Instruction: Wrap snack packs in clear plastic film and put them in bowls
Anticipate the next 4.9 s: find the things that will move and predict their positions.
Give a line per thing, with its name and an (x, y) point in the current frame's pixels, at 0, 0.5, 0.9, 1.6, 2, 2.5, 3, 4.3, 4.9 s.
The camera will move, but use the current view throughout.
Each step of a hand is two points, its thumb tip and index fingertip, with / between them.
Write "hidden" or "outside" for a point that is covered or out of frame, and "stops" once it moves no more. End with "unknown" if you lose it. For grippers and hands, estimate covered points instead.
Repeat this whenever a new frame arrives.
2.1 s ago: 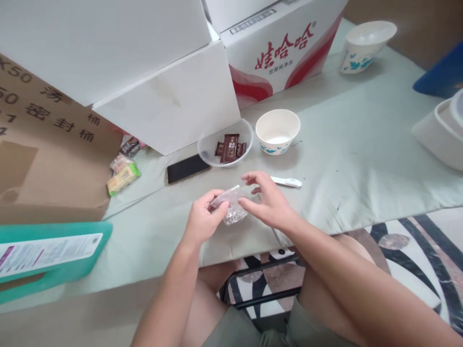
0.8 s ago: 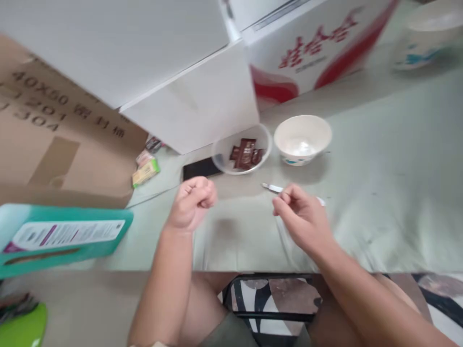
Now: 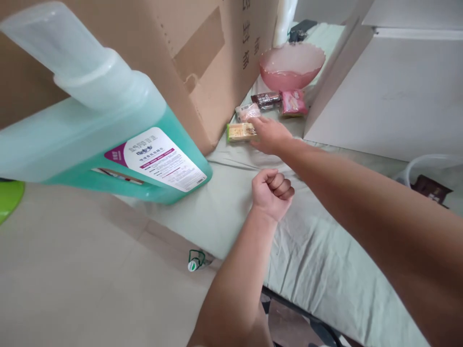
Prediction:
yellow cracker pack with green ends: (243, 131) (301, 174) (400, 248) (435, 251) (429, 247) (393, 245) (430, 261) (431, 267) (458, 282)
clear plastic film sheet: (243, 131) (300, 175) (396, 249) (423, 247) (418, 247) (384, 241) (418, 255) (410, 259) (442, 284)
left hand: (277, 170)/(264, 186) (286, 162)/(273, 188) (446, 258)/(402, 230) (453, 249)/(410, 208) (443, 248)/(406, 206) (376, 239)/(376, 221) (412, 253)/(399, 254) (374, 226)/(370, 225) (410, 287)/(401, 292)

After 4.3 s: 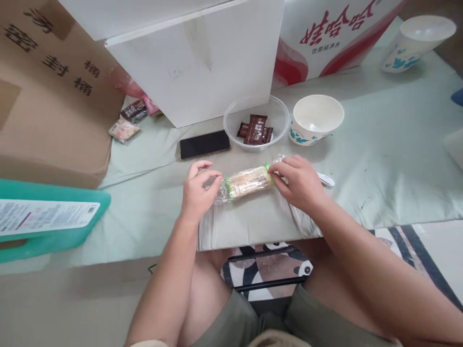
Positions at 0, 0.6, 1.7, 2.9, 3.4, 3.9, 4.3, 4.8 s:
yellow cracker pack with green ends: (248, 182) (253, 184) (248, 186) (255, 126) stops
clear plastic film sheet: (247, 183) (252, 189) (251, 206) (246, 210) (257, 205) (254, 200) (252, 205) (258, 205)
left hand: (217, 176)/(220, 175) (225, 204)/(226, 210) (220, 174)/(217, 177) (214, 170)/(211, 177) (233, 186)/(223, 179) (219, 169)/(211, 169) (206, 159)/(208, 168) (214, 163)/(212, 169)
right hand: (272, 172)/(267, 176) (274, 207)/(276, 212) (255, 193)/(239, 178) (266, 176)/(264, 157) (301, 169)/(301, 162) (277, 173)/(277, 179) (288, 164)/(285, 167) (296, 155)/(294, 163)

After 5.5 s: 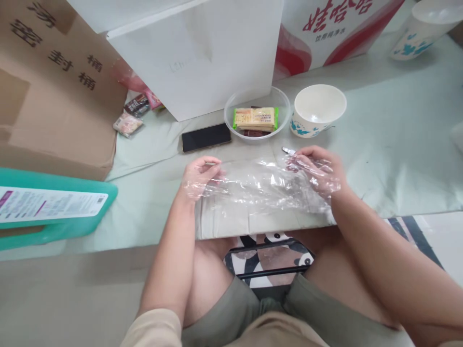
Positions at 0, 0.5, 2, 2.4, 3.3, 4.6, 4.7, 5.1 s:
clear plastic film sheet: (262, 187) (262, 184) (264, 189) (263, 191) (261, 191) (251, 175) (250, 173) (262, 207)
left hand: (222, 167)/(217, 163) (211, 167)/(207, 167) (245, 173)/(240, 178) (244, 167)/(237, 173) (230, 156)/(220, 160) (251, 211)/(237, 191) (255, 216)/(246, 198) (224, 188)/(242, 188)
right hand: (292, 156)/(294, 161) (301, 158)/(303, 157) (269, 173)/(276, 176) (272, 175)/(275, 177) (271, 175)/(274, 177) (282, 191)/(279, 186) (284, 185)/(280, 178) (294, 189)/(293, 162)

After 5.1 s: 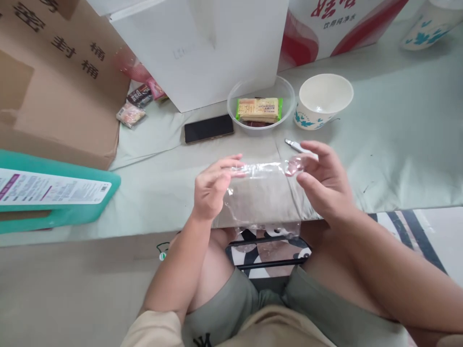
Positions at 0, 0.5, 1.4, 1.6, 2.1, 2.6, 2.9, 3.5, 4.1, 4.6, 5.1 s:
clear plastic film sheet: (263, 195) (260, 176) (264, 173) (265, 174) (267, 179) (266, 180) (256, 164) (292, 134) (328, 103) hidden hidden
left hand: (227, 175)/(245, 177) (248, 158)/(244, 153) (256, 166)/(252, 163) (250, 164)/(249, 162) (251, 180)/(250, 173) (270, 184)/(272, 168) (253, 168)/(252, 162) unknown
right hand: (296, 176)/(296, 150) (276, 160)/(291, 133) (270, 171)/(267, 171) (277, 161)/(271, 162) (293, 159)/(291, 159) (273, 183)/(271, 189) (277, 169)/(269, 166) (286, 160)/(282, 161) (284, 163)/(282, 167) (165, 146)/(180, 156) (125, 106)/(139, 93)

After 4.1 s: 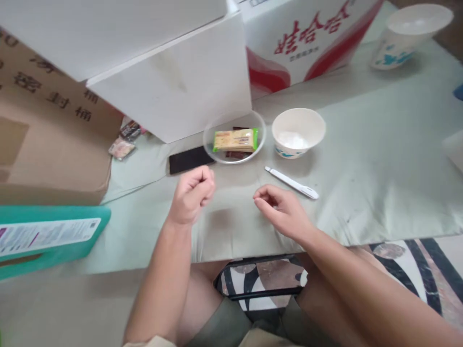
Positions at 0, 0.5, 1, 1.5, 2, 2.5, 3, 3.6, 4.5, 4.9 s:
white utility knife: (292, 183) (292, 183) (292, 183) (292, 183) (292, 183) (292, 183) (292, 183) (292, 183) (264, 198) (230, 203)
small pale snack pack with green trim: (122, 148) (122, 148) (122, 148) (122, 148) (129, 171) (165, 188) (238, 196) (243, 186) (226, 187) (218, 183)
clear plastic film sheet: (122, 148) (122, 148) (122, 148) (122, 148) (129, 171) (165, 188) (238, 196) (243, 186) (226, 187) (218, 183)
dark brown snack pack: (131, 130) (131, 130) (131, 130) (131, 151) stops
pink snack pack: (144, 126) (144, 126) (140, 121) (141, 139) (150, 143) stops
left hand: (220, 178)/(205, 190) (147, 183)/(142, 204) (129, 184)/(129, 201) (132, 186)/(128, 204) (126, 186)/(124, 204) (121, 194)/(132, 221) (231, 212)/(230, 187) (219, 201)/(215, 175) (227, 205)/(212, 180) (219, 201)/(201, 177)
right hand: (256, 201)/(255, 204) (142, 189)/(157, 196) (115, 142)/(128, 128) (118, 165)/(129, 148) (117, 184)/(118, 170) (148, 207)/(145, 191) (226, 213)/(236, 187) (236, 202)/(239, 189) (262, 203)/(262, 204) (231, 206)/(234, 217)

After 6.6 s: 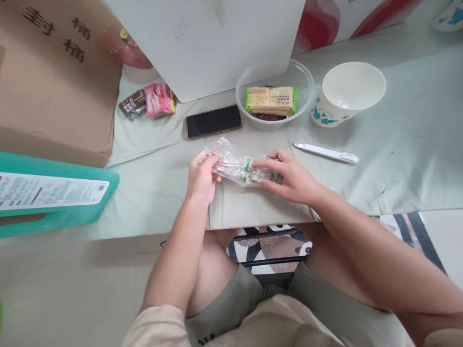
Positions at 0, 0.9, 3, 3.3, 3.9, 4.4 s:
small pale snack pack with green trim: (255, 171) (254, 166) hidden (274, 100) stops
clear plastic film sheet: (237, 165) (255, 167) (254, 192) (245, 192) (252, 202) (256, 188)
left hand: (221, 157)/(216, 158) (226, 168)/(225, 168) (231, 165)/(227, 170) (226, 167)/(223, 172) (225, 167)/(223, 166) (212, 140)/(212, 148)
right hand: (261, 180)/(252, 169) (285, 168)/(280, 164) unknown

